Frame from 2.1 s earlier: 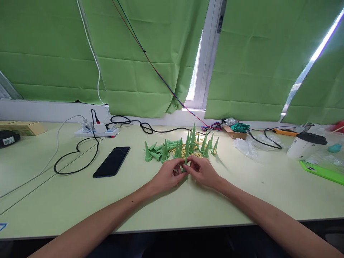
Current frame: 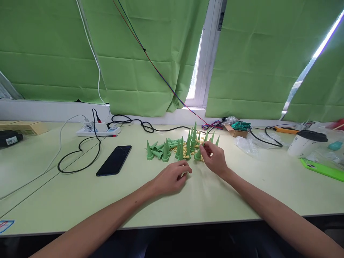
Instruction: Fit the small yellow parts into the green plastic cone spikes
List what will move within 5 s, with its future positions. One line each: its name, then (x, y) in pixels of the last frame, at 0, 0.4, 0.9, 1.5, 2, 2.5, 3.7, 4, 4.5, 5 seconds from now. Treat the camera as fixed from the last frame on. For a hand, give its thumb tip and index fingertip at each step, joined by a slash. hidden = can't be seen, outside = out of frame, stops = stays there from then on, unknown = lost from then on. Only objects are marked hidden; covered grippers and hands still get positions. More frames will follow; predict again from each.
green plastic cone spike: (198, 153) (196, 143) (193, 139) (192, 143) (192, 144) (190, 143) (191, 139) stops
green plastic cone spike: (149, 152) (149, 152) (149, 152) (149, 152) (149, 152) (149, 152) (150, 147) (149, 146) (178, 165) (181, 162)
left hand: (185, 175)/(192, 176) (187, 177)/(192, 179) (186, 176)/(190, 180) (185, 177)/(190, 181) (185, 177)/(190, 181) (183, 168)/(189, 168) (154, 140)/(158, 145) (154, 139)/(159, 149) (183, 156)/(180, 164) (186, 164)/(184, 163)
right hand: (201, 146)/(203, 151) (198, 134)/(201, 139) (191, 125)/(195, 130) (190, 132)/(194, 137) (189, 134)/(195, 139) (189, 136)/(192, 134) (198, 157)/(199, 157) (198, 159)/(198, 160) (195, 163)/(194, 165) (194, 162)/(194, 164)

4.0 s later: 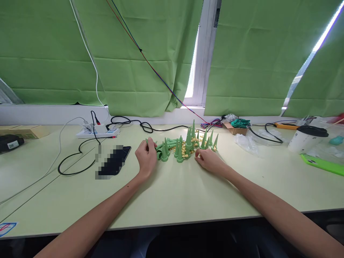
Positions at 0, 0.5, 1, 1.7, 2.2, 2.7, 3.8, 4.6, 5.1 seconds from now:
green plastic cone spike: (147, 147) (177, 165) (179, 162) (179, 161) (180, 165) hidden hidden (179, 159) (180, 161)
small yellow plastic part: hidden (194, 159) (193, 158) (193, 158) (189, 160) (189, 163) (186, 161) stops
left hand: (151, 140)/(157, 149) (181, 156)/(178, 164) (184, 163)/(182, 162) (184, 163)/(181, 160) (183, 161)/(181, 165) (184, 164)/(187, 166) (184, 164)/(187, 166) (182, 165)/(176, 167) (184, 166)/(181, 168)
right hand: (197, 158)/(196, 158) (194, 162)/(192, 164) (193, 161)/(192, 163) (191, 160)/(191, 162) (190, 158)/(190, 160) (190, 158)/(189, 160) (188, 161)/(193, 166) (189, 159)/(196, 165) (189, 159)/(196, 164)

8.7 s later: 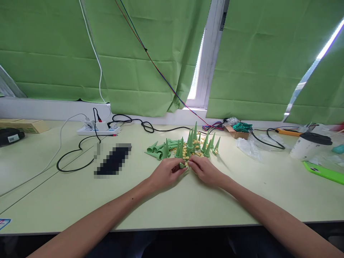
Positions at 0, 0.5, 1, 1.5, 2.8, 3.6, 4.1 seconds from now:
left hand: (186, 168)/(185, 170) (186, 170)/(186, 171) (186, 168)/(184, 170) (187, 171)/(188, 169) (181, 168)/(188, 162) (189, 164)/(183, 169) (189, 168)/(179, 169)

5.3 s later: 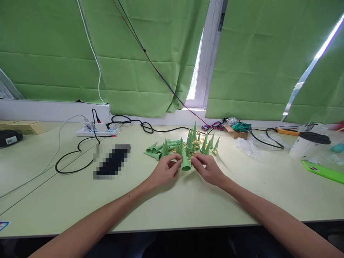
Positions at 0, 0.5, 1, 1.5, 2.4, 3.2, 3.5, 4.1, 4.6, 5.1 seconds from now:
green plastic cone spike: (185, 160) (182, 161) (183, 163) (183, 165) (185, 168) (187, 165) (186, 169) (185, 165) (186, 171) (186, 162)
left hand: (183, 161)/(183, 166) (186, 161)/(183, 170) (188, 167)/(188, 168) (188, 171)/(187, 172) (186, 171)/(190, 167) (184, 156)/(182, 168) (187, 162)/(185, 166) (189, 169)/(185, 165) (183, 170)/(188, 169) (182, 165)/(182, 162)

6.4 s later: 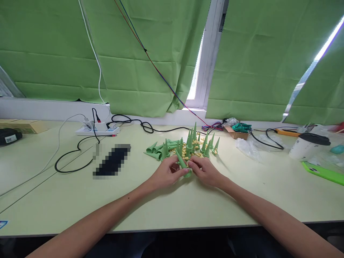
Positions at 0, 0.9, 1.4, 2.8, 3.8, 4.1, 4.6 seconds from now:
green plastic cone spike: (183, 165) (184, 167) (185, 171) (186, 169) (188, 171) (187, 166) (183, 162)
left hand: (189, 169)/(186, 169) (188, 173)/(187, 172) (188, 175)/(191, 171) (189, 166)/(182, 166) (183, 170)/(188, 169) (183, 167)/(183, 165) (188, 162)/(185, 168)

